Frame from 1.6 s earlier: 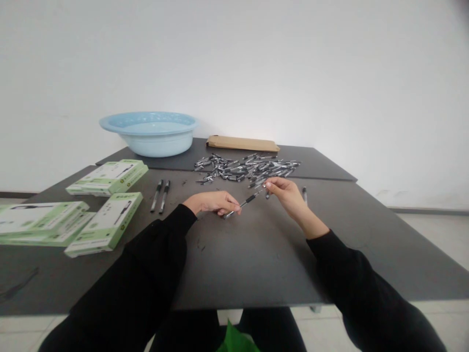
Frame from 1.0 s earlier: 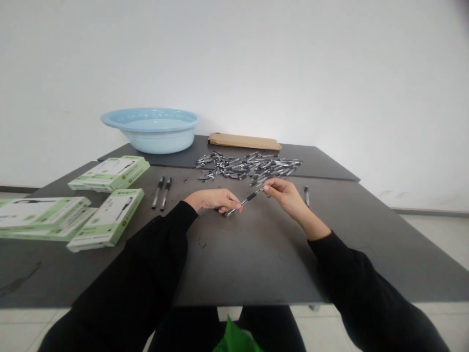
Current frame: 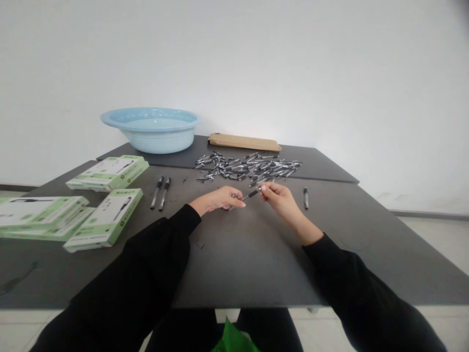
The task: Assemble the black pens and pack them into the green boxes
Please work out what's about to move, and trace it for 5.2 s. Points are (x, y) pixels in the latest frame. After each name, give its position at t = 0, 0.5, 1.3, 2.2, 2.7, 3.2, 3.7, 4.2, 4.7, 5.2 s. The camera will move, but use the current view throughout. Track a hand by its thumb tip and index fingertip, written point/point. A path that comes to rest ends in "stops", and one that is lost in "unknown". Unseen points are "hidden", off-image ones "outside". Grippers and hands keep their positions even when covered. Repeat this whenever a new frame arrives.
black pen with clear barrel: (245, 198) (253, 201) (254, 199) (252, 202) (257, 197) (254, 204) (254, 199) (255, 202) (254, 200) (233, 188)
left hand: (248, 206)/(241, 205) (261, 196)/(252, 208) (261, 191)/(259, 200) (259, 195)/(264, 205) (265, 199)/(254, 204) (264, 197)/(263, 208) (259, 189)/(261, 202) (262, 193)/(261, 204) (262, 195)/(261, 204) (240, 177)/(241, 184)
right hand: (262, 187)/(258, 188) (272, 179)/(268, 186) (272, 179)/(267, 186) (270, 180)/(264, 188) (267, 181)/(264, 188) (268, 182)/(267, 189) (270, 181)/(268, 184) (270, 182)/(267, 182) (270, 182)/(267, 183) (264, 185)/(262, 188)

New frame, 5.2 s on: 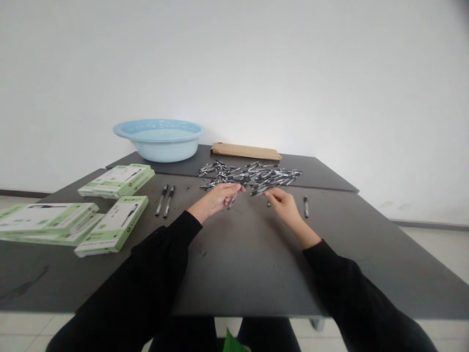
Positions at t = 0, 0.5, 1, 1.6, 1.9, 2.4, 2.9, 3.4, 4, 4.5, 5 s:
black pen with clear barrel: (234, 197) (198, 179) (202, 186) (201, 188) (201, 189) (205, 192) (222, 203) (223, 205) (224, 206) (223, 207) (232, 202)
left hand: (241, 186)/(242, 193) (200, 175)/(203, 180) (207, 178)/(210, 183) (207, 178)/(211, 184) (207, 179)/(212, 185) (212, 183)/(216, 189) (229, 200)/(229, 207) (230, 201)/(230, 209) (231, 202)/(231, 210) (234, 206)/(226, 207) (234, 197)/(237, 207)
right hand: (265, 193)/(263, 197) (236, 192)/(232, 193) (236, 188)/(232, 185) (230, 187)/(227, 190) (232, 193)/(229, 196) (234, 192)/(230, 195) (244, 184)/(244, 186) (243, 185)/(244, 188) (237, 192)/(239, 194) (236, 191)/(235, 193) (246, 182)/(244, 186)

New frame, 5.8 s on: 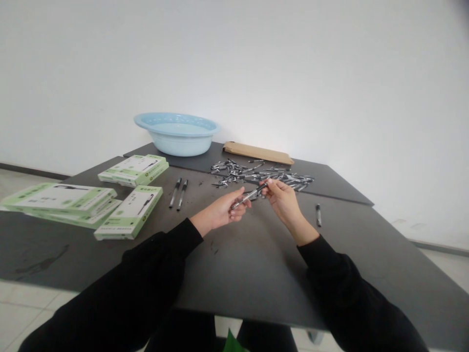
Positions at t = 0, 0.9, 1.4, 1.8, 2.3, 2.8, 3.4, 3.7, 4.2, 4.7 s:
left hand: (249, 191)/(249, 207) (252, 200)/(251, 209) (254, 201)/(258, 215) (249, 195)/(253, 208) (254, 203)/(252, 207) stops
right hand: (268, 180)/(265, 182) (265, 181)/(262, 186) (265, 182)/(262, 189) (266, 182)/(262, 188) (264, 182)/(261, 190) (261, 187)/(259, 190) stops

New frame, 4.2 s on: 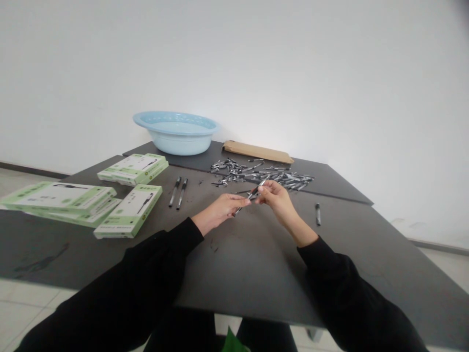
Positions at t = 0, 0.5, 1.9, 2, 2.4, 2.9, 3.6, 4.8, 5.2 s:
black pen with clear barrel: (248, 200) (248, 203) (247, 203) (247, 203) (227, 176) (223, 171) (226, 186) (237, 197) (244, 204)
left hand: (254, 203)/(251, 206) (255, 205)/(250, 209) (250, 203)/(246, 212) (250, 203)/(246, 212) (228, 177)/(230, 185) (224, 174)/(227, 180) (233, 182)/(234, 189) (243, 196)/(240, 205) (250, 205)/(245, 213)
right hand: (259, 187)/(260, 187) (262, 186)/(259, 190) (265, 187)/(264, 187) (267, 186)/(265, 185) (259, 197)/(261, 196) (257, 199)/(253, 195) (244, 200)/(242, 200) (264, 189)/(259, 187) (269, 185)/(267, 186)

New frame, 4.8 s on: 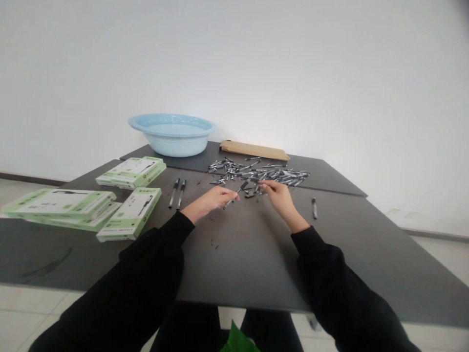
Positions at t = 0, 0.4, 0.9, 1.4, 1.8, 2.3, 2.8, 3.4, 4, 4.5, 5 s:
black pen with clear barrel: (235, 196) (242, 202) (243, 203) (241, 202) (245, 197) (246, 198) (248, 202) stops
left hand: (240, 194)/(238, 203) (247, 203)/(244, 211) (248, 203)/(245, 212) (249, 208)/(237, 208) (245, 197)/(246, 209) (247, 197)/(247, 207) (249, 202)/(251, 209) (250, 206)/(253, 212) (251, 201)/(250, 208) (252, 202)/(250, 210) (251, 204)/(248, 206)

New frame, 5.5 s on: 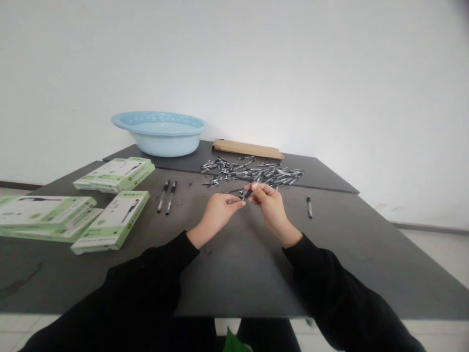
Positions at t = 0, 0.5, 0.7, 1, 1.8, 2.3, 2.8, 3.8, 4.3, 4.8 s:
black pen with clear barrel: (242, 199) (255, 198) (243, 204) (241, 210) (241, 218) (241, 219) (246, 205) (243, 212) (242, 200) (215, 207)
left hand: (244, 202)/(243, 204) (224, 179)/(230, 186) (216, 178)/(223, 188) (222, 182)/(228, 194) (224, 187)/(228, 185) (233, 188)/(236, 184) (238, 201)/(238, 201) (236, 199)/(233, 207) (234, 193)/(236, 196) (215, 189)/(218, 197)
right hand: (251, 184)/(249, 187) (250, 186)/(249, 196) (238, 203)/(236, 211) (238, 211)/(235, 218) (234, 213)/(238, 220) (235, 213)/(239, 221) (242, 205)/(240, 211) (239, 211)/(234, 216) (240, 205)/(232, 203) (242, 213)/(236, 220)

